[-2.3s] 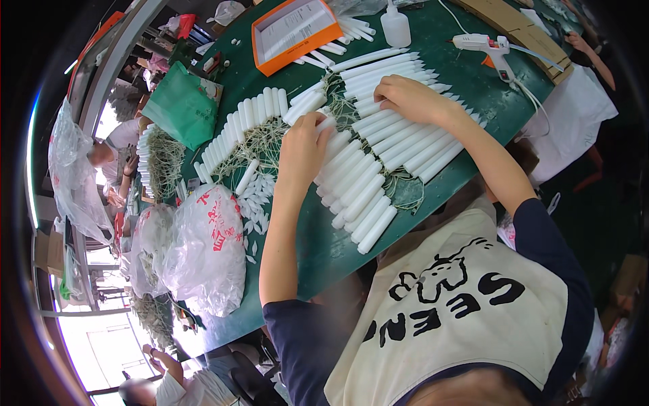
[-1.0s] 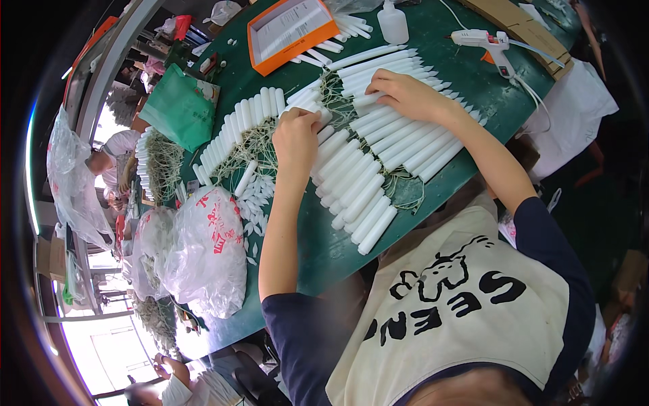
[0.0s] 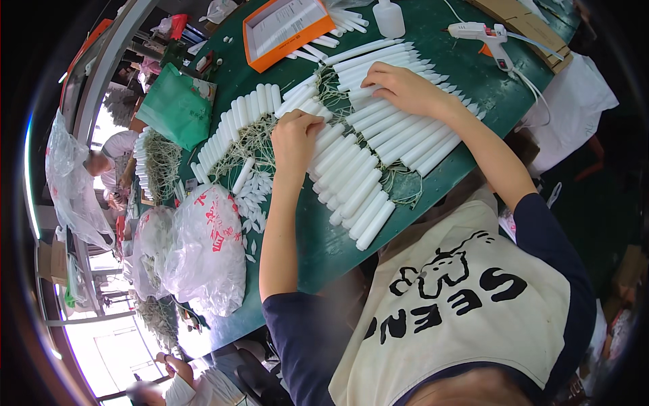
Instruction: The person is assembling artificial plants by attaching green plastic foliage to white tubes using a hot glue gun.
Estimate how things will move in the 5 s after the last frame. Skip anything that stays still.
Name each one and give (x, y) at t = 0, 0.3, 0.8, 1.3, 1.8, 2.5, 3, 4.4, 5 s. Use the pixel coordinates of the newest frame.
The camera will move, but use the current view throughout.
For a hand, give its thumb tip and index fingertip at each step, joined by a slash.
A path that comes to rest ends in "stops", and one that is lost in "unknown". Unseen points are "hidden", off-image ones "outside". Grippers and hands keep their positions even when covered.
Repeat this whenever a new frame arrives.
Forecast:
long white taper candle: (387, 88) (387, 88) (387, 89) (386, 89) (391, 86) (390, 83) (394, 78) (395, 99) (401, 98)
short white wired tube: hidden hidden hidden hidden (299, 112) (302, 112) (308, 103) (298, 112) (302, 120)
left hand: (319, 124)/(319, 118) (320, 122)/(319, 117) (316, 120)/(315, 117) (310, 129)/(306, 125) (307, 118)/(305, 117) (313, 117)/(305, 114) (307, 102)/(307, 103) (329, 100)/(328, 100) (332, 107)/(328, 100)
right hand: (376, 93)/(369, 85) (374, 93)/(365, 85) (374, 95)/(364, 87) (374, 96)/(365, 89) (376, 94)/(367, 85) (375, 91)/(366, 82) (377, 84)/(359, 73) (379, 113)/(352, 105) (383, 105)/(360, 91)

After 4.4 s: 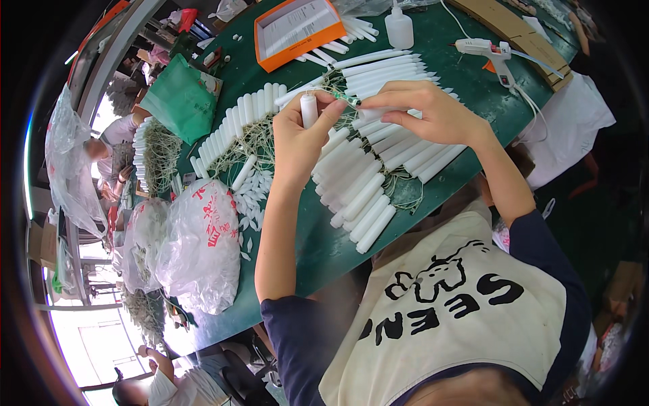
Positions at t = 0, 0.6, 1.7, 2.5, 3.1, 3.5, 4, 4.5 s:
long white taper candle: (404, 106) (409, 105) (410, 114) (413, 109) (414, 112) (416, 107) (419, 111) (424, 112)
short white wired tube: (309, 111) (313, 119) (337, 132) (345, 137) (346, 137) (350, 140) (355, 137) (358, 136)
left hand: (340, 102)/(338, 102) (342, 108)/(339, 102) (359, 119)/(353, 108) (368, 144)/(365, 114) (362, 130)/(366, 109) (365, 131)/(371, 114) (370, 132)/(374, 109) (373, 137)/(378, 118)
right hand: (387, 118)/(362, 108) (391, 110)/(370, 96) (391, 117)/(361, 104) (395, 115)/(367, 101) (396, 122)/(372, 102) (398, 117)/(375, 97) (398, 117)/(377, 97) (402, 124)/(380, 104)

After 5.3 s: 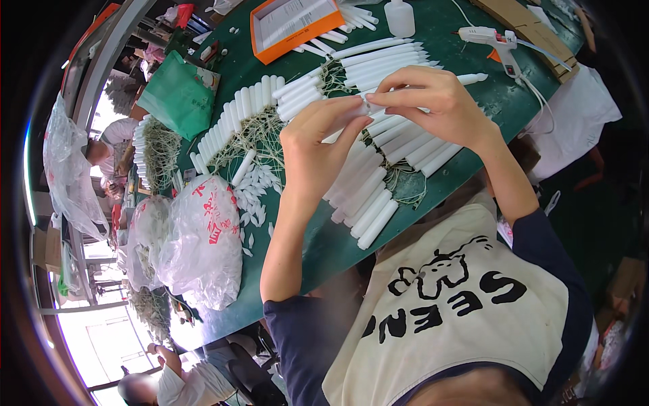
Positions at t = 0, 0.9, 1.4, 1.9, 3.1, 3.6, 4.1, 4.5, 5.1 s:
long white taper candle: (426, 89) (405, 97) stops
short white wired tube: (345, 118) (319, 123) stops
long white taper candle: hidden (394, 80) (394, 80) (398, 79) (406, 69) (404, 76) stops
short white wired tube: hidden (309, 108) (309, 108) (310, 102) (327, 102) (328, 102) (320, 100) (321, 93) (319, 105)
left hand: (364, 119)/(357, 101) (328, 124)/(332, 113) (309, 106)/(309, 92) (315, 102)/(311, 93) (331, 97)/(330, 85) (327, 101)/(330, 91) (327, 103)/(326, 88) (326, 92)/(323, 80) (326, 101)/(326, 95)
right hand: (393, 107)/(372, 96) (376, 101)/(368, 99) (382, 76)/(371, 70) (386, 88)/(378, 77) (386, 81)/(376, 72) (383, 81)/(375, 70) (388, 81)/(380, 70) (388, 76)/(376, 66) (384, 81)/(370, 73)

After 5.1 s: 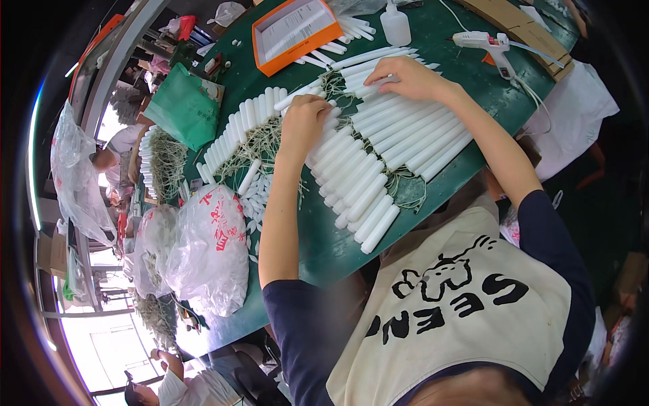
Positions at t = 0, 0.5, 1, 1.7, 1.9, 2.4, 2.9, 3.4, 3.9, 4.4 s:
left hand: (327, 111)/(327, 106) (332, 114)/(323, 109) (322, 109)/(316, 108) (324, 118)/(317, 106) (323, 115)/(316, 101) (330, 122)/(327, 112) (319, 121)/(318, 115) (318, 112)/(318, 106) (315, 112)/(313, 104) (313, 107)/(311, 101)

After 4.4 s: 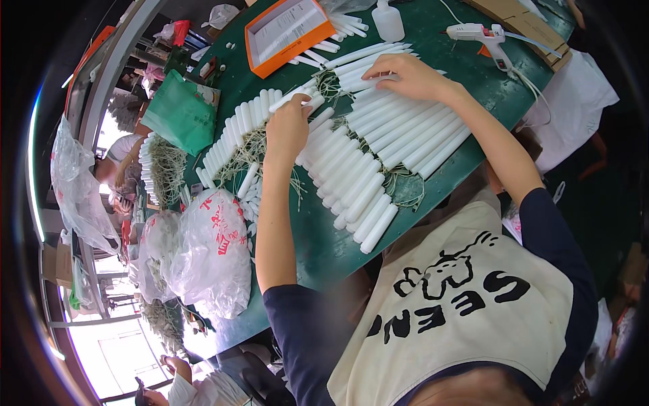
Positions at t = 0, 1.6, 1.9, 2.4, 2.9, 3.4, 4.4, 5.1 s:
long white taper candle: (392, 77) (394, 76) (394, 75) (393, 76) (390, 78) (383, 92) (380, 81) (409, 78)
short white wired tube: (317, 121) (317, 121) (317, 121) (317, 121) (317, 121) (317, 121) (317, 115) (317, 107)
left hand: (308, 108)/(305, 102) (317, 111)/(310, 101) (317, 113)/(315, 106) (323, 118)/(316, 113) (332, 94)/(328, 88) (331, 81)/(329, 82) (324, 114)/(316, 108) (330, 102)/(318, 104)
right hand: (379, 86)/(366, 79) (382, 82)/(374, 75) (382, 79)/(374, 71) (377, 82)/(369, 74) (376, 84)/(365, 77) (366, 100)/(357, 94) (361, 87)/(347, 79) (385, 84)/(365, 71)

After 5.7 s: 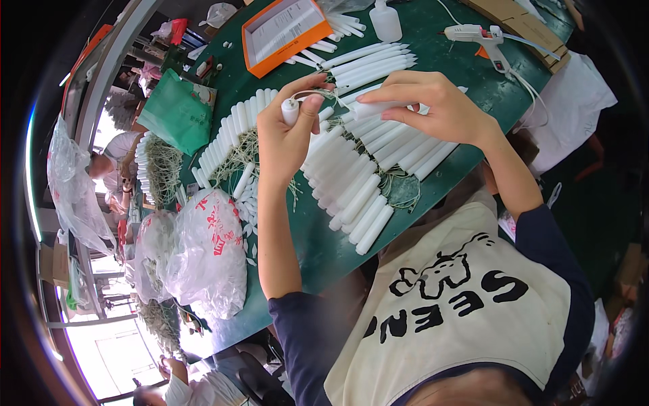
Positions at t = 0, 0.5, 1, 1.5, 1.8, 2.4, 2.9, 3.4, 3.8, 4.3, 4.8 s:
long white taper candle: (404, 100) (403, 99) (403, 98) (406, 98) (408, 93) (398, 99) (387, 84) (390, 97) (388, 89) stops
short white wired tube: (291, 112) (295, 113) (312, 117) (318, 121) (327, 129) (333, 127) (318, 116) (316, 121) stops
bunch of short white tubes: (288, 100) (288, 100) (288, 100) (288, 100) (288, 100) (288, 100) (288, 100) (288, 100) (293, 104) (297, 103) (302, 108)
left hand: (321, 92)/(323, 78) (329, 90)/(333, 85) (345, 100)/(345, 93) (349, 96)/(325, 83) (354, 112)/(341, 88) (358, 126)/(353, 100) (324, 112)/(321, 101) (321, 128)/(320, 119) (301, 93)/(289, 82) (304, 91)/(300, 84) (308, 96)/(307, 88)
right hand: (389, 114)/(363, 100) (388, 112)/(363, 94) (389, 107)/(365, 86) (388, 106)/(366, 86) (392, 101)/(371, 79) (387, 107)/(363, 90) (370, 94)/(346, 90) (369, 103)/(356, 97) (360, 69)/(351, 44) (360, 74)/(360, 46) (360, 80)/(355, 56)

